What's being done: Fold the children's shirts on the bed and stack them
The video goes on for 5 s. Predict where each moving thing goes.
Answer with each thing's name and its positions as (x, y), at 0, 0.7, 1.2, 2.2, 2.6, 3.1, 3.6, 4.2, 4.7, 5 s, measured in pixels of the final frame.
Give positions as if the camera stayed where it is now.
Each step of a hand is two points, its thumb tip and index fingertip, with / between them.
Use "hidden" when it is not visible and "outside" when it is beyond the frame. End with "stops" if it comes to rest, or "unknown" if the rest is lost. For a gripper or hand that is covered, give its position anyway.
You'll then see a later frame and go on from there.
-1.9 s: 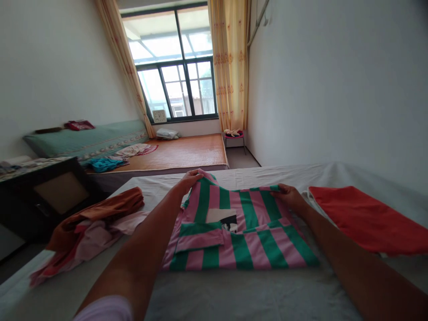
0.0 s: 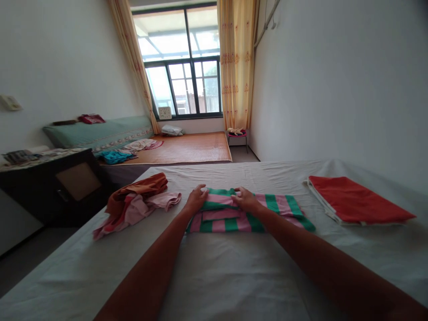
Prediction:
green and pink striped shirt: (246, 213) (253, 213) (256, 214) (211, 217) (214, 214) (219, 213) (221, 208) (329, 147) (378, 201) (378, 201)
left hand: (208, 191)/(206, 186) (224, 205)/(224, 196) (223, 205)/(224, 197) (197, 186)/(201, 188) (209, 194)/(212, 191) (212, 201)/(213, 196) (207, 194)/(210, 192) (210, 198)/(212, 197) (211, 201)/(213, 197) (210, 205)/(213, 201)
right hand: (233, 196)/(233, 191) (255, 207)/(257, 196) (288, 206)/(299, 204) (202, 196)/(207, 195) (229, 195)/(228, 190) (230, 203)/(236, 196) (231, 197)/(229, 191) (333, 152)/(336, 145) (392, 202)/(401, 194) (318, 204)/(315, 197)

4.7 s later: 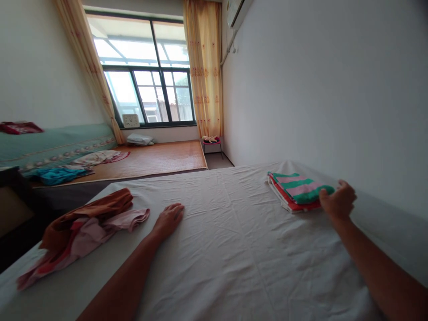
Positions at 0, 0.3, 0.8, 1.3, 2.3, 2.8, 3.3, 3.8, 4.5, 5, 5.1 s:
orange cartoon-print shirt: (89, 212) (89, 212) (99, 214) (142, 193) (222, 226) (224, 240) (221, 230) (223, 220) (231, 234) (226, 212) (226, 210)
left hand: (183, 213)/(186, 208) (181, 216)/(185, 212) (93, 219)/(95, 219) (167, 183)/(173, 174) (179, 240)/(180, 241) (182, 216)/(191, 205) (170, 195)/(172, 186) (169, 244)/(179, 234) (174, 276)/(178, 274) (178, 218)/(180, 214) (180, 225)/(181, 213)
right hand: (319, 190)/(324, 184) (275, 200)/(273, 194) (229, 221)/(223, 219) (227, 220)/(223, 205) (261, 195)/(261, 196) (244, 204)/(243, 202) (253, 180)/(252, 178) (263, 214)/(257, 209) (297, 247)/(297, 245) (262, 207)/(260, 198) (262, 212)/(258, 199)

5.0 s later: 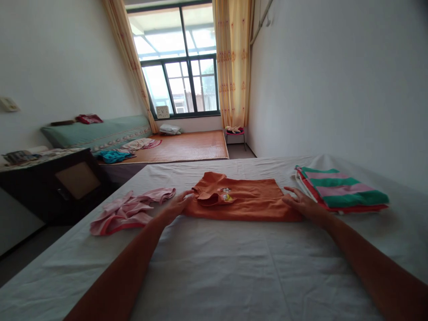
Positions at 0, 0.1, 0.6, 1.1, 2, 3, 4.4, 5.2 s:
orange cartoon-print shirt: (242, 199) (242, 197) (243, 202) (242, 202) (244, 201) (243, 200) (244, 202) (245, 207)
left hand: (196, 198)/(198, 195) (198, 204)/(200, 194) (193, 210)/(201, 197) (201, 193)/(207, 189) (195, 205)/(202, 195) (204, 201)/(208, 199) (215, 173)/(212, 176) (198, 211)/(204, 212)
right hand: (283, 200)/(281, 191) (282, 204)/(279, 192) (286, 202)/(283, 196) (225, 203)/(221, 192) (227, 197)/(221, 195) (226, 207)/(222, 214) (273, 183)/(270, 180) (286, 198)/(285, 197)

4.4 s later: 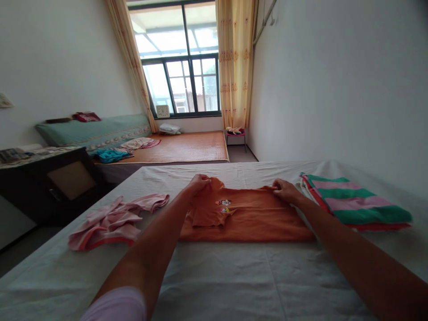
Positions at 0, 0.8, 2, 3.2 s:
orange cartoon-print shirt: (244, 213) (246, 222) (248, 225) (250, 227)
left hand: (212, 179)/(210, 183) (191, 227)/(198, 228) (211, 212)/(216, 210) (215, 222)/(218, 207)
right hand: (276, 192)/(274, 189) (293, 212)/(291, 210) (278, 204)/(265, 199) (285, 213)/(289, 213)

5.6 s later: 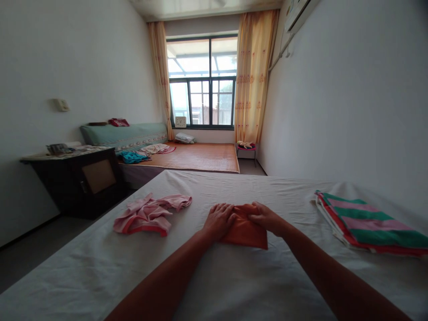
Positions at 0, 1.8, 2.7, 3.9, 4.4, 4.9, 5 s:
orange cartoon-print shirt: (245, 228) (375, 215) stops
pink shirt with red collar: (148, 215) (156, 212) (246, 197) (270, 186) (284, 191) (257, 170) (255, 149)
left hand: (235, 216)/(236, 207) (162, 221)/(162, 219) unknown
right hand: (250, 218)/(247, 212) (288, 230)/(280, 225) (301, 204)/(294, 212) (286, 158)/(284, 157) (307, 139)/(307, 140) (284, 144)/(286, 144) (289, 136)/(289, 135)

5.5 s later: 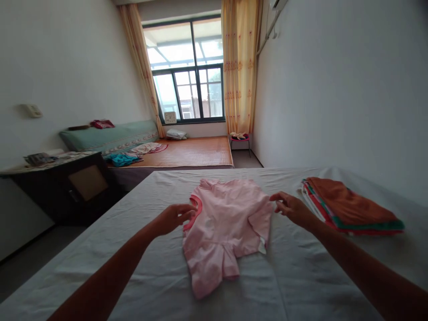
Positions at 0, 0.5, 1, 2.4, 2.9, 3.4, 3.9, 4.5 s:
pink shirt with red collar: (226, 223) (225, 224) (222, 224) (241, 222) (238, 220) (237, 228) (235, 207) (233, 207)
left hand: (194, 215)/(199, 214) (199, 209)/(201, 202) (198, 209)/(201, 204) (198, 219)/(202, 218) (196, 260)/(207, 257) (193, 250)/(196, 252) (196, 217)/(197, 206) (199, 206)/(203, 207)
right hand: (275, 207)/(269, 203) (279, 227)/(266, 220) (263, 222)/(255, 211) (258, 184)/(253, 181) (303, 246)/(288, 242) (299, 242)/(294, 243) (272, 210)/(270, 202) (270, 210)/(265, 203)

